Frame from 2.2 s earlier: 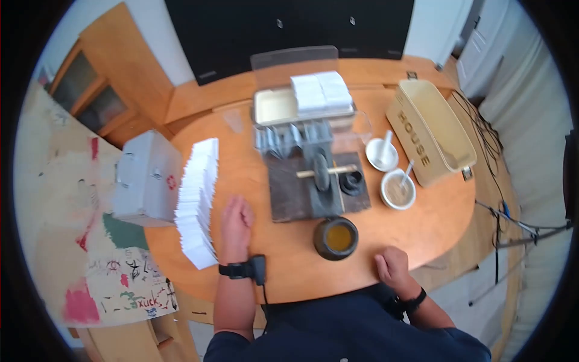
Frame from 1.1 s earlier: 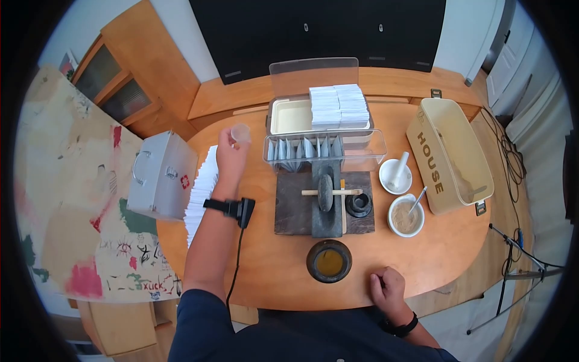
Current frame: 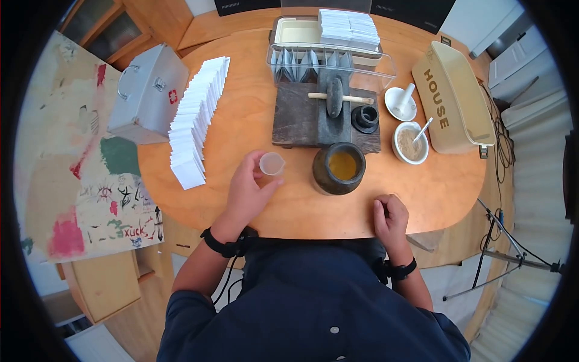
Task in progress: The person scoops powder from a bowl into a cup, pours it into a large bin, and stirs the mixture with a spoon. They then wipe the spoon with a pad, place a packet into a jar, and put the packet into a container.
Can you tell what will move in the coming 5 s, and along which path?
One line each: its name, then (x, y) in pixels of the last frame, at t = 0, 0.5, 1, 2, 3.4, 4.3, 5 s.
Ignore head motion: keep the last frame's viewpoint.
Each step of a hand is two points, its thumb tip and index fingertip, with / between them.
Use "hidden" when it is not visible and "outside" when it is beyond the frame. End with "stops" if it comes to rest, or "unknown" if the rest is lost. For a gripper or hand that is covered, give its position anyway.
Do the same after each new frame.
small clear plastic cup: (271, 166) (265, 161) (266, 160) (247, 69) (249, 56) (244, 31) (401, 64)
left hand: (277, 180)/(265, 156) (270, 171)/(260, 152) (256, 182)/(237, 158) (250, 68)/(237, 61) (252, 118)/(254, 112) (230, 108)/(238, 113) (228, 107)/(236, 113)
right hand: (377, 201)/(377, 203) (377, 202)/(378, 202) (335, 205)/(368, 162) (341, 209)/(379, 166) (381, 145)/(389, 116) (256, 32)/(248, 20) (403, 73)/(402, 62)

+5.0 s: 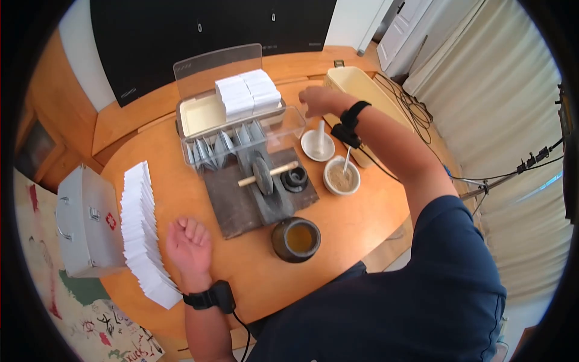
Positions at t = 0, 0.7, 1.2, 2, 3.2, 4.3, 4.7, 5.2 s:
white paper packet: (163, 292) (163, 292) (163, 292) (162, 294) (220, 230) (267, 160) (252, 180) (251, 178)
left hand: (170, 222)/(181, 226) (170, 221)/(181, 225) (172, 223)/(183, 226) (173, 292)/(140, 294) (223, 254)/(210, 205) (244, 194)/(231, 158) (265, 203)/(242, 156) (256, 200)/(247, 159)
right hand: (309, 114)/(305, 104) (311, 113)/(301, 94) (340, 194)/(344, 204) (335, 216)/(330, 214) (343, 209)/(344, 198) (283, 161)/(280, 164) (274, 176)/(272, 177) (276, 176)/(275, 176)

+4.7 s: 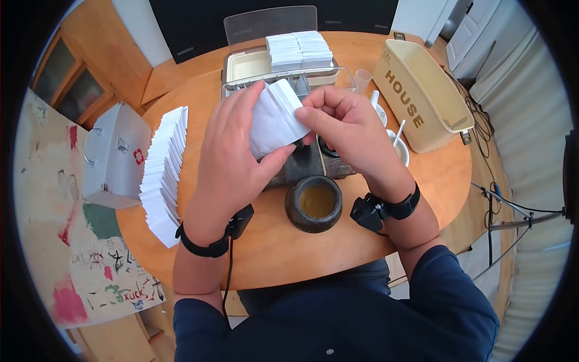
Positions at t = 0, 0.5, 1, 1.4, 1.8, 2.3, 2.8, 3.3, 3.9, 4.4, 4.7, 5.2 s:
white paper packet: (275, 119) (278, 119) (279, 137) (299, 193) (317, 195) (329, 196) (329, 198) (321, 194) (322, 208) (316, 204) (311, 206) (311, 195)
left hand: (285, 149)/(262, 85) (276, 144)/(270, 92) (276, 164)/(274, 110) (279, 214)/(299, 166) (293, 222)/(326, 171) (305, 223)/(340, 172) (308, 226)/(341, 179) (300, 219)/(333, 178) (304, 229)/(336, 194) (301, 229)/(328, 191) (298, 231)/(321, 197) (296, 222)/(314, 178)
right hand: (296, 113)/(296, 117) (301, 118)/(303, 121) (327, 105)/(332, 111) (368, 108)/(366, 110) (391, 105)/(387, 107) (417, 108)/(396, 101) (422, 107)/(403, 99) (395, 112)/(393, 112) (399, 126)/(388, 121) (411, 117)/(396, 115) (395, 116)/(391, 113) (388, 115)/(384, 115)

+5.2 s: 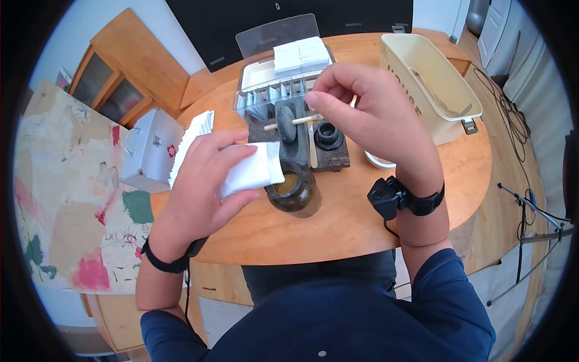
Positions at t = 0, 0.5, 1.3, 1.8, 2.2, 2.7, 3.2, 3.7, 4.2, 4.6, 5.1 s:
white paper packet: (253, 167) (255, 123) (263, 122) (264, 140) (268, 138) (276, 94) (260, 57) (266, 60) (266, 61) (259, 66) (256, 63)
left hand: (251, 191)/(251, 153) (264, 151)/(242, 122) (276, 134)/(256, 106) (246, 127)/(243, 122) (252, 122)/(251, 118) (260, 83)/(257, 81) (250, 55)/(250, 55) (258, 57)/(258, 56) (255, 58)/(255, 57) (245, 62)/(248, 62) (240, 57)/(243, 59)
right hand: (311, 100)/(319, 101) (293, 115)/(286, 118) (283, 114)/(284, 98) (281, 124)/(283, 121) (283, 116)/(285, 113) (307, 93)/(309, 85) (334, 74)/(340, 70) (319, 95)/(321, 82) (316, 100)/(320, 87) (317, 104)/(323, 90) (317, 111)/(322, 96)

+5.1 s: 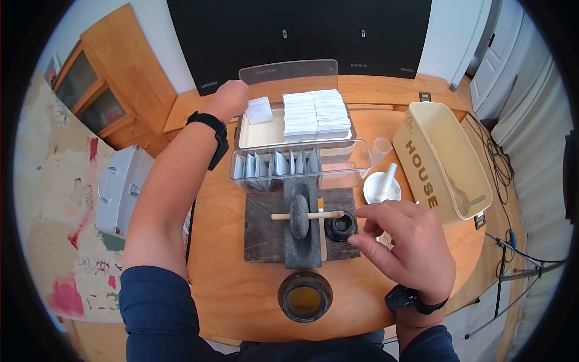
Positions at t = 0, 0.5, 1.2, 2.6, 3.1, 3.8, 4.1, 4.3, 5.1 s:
white paper packet: (169, 276) (169, 276) (169, 276) (169, 276) (169, 271) (177, 276) (248, 260) (255, 262) (260, 230)
left hand: (241, 99)/(243, 101) (229, 101)/(229, 95) (184, 223)/(198, 229) (182, 274)/(166, 268) (181, 277)/(147, 261) (164, 286)/(164, 241) (215, 264)/(253, 224) (230, 259)/(272, 229) (257, 247)/(232, 199)
right hand: (357, 240)/(366, 219) (356, 245)/(363, 225) (311, 137)/(313, 124) (392, 231)/(384, 221) (392, 250)/(385, 239) (327, 263)/(321, 258) (286, 260)/(285, 248) (280, 251)/(285, 234) (281, 217)/(287, 216)

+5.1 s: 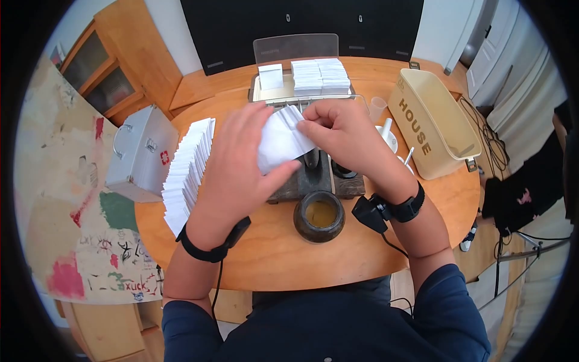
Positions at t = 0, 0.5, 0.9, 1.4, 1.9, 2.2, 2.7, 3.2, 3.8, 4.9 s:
white paper packet: (283, 138) (275, 142) (290, 180) (341, 208) (351, 208) (352, 208) (348, 208) (336, 208) (338, 157) (335, 155)
left hand: (279, 155)/(264, 105) (279, 160)/(264, 124) (280, 198)/(284, 155) (301, 217)/(324, 186) (305, 213)/(332, 188) (304, 211)/(333, 185) (302, 209)/(332, 186) (289, 207)/(320, 182) (309, 176)/(307, 146) (312, 140)/(320, 132)
right hand: (301, 126)/(305, 130) (293, 131)/(293, 133) (325, 132)/(326, 137) (368, 129)/(365, 135) (388, 127)/(384, 132) (391, 128)/(386, 134) (394, 136)/(385, 136) (395, 133)/(393, 147) (339, 155)/(334, 159) (327, 154)/(331, 150)

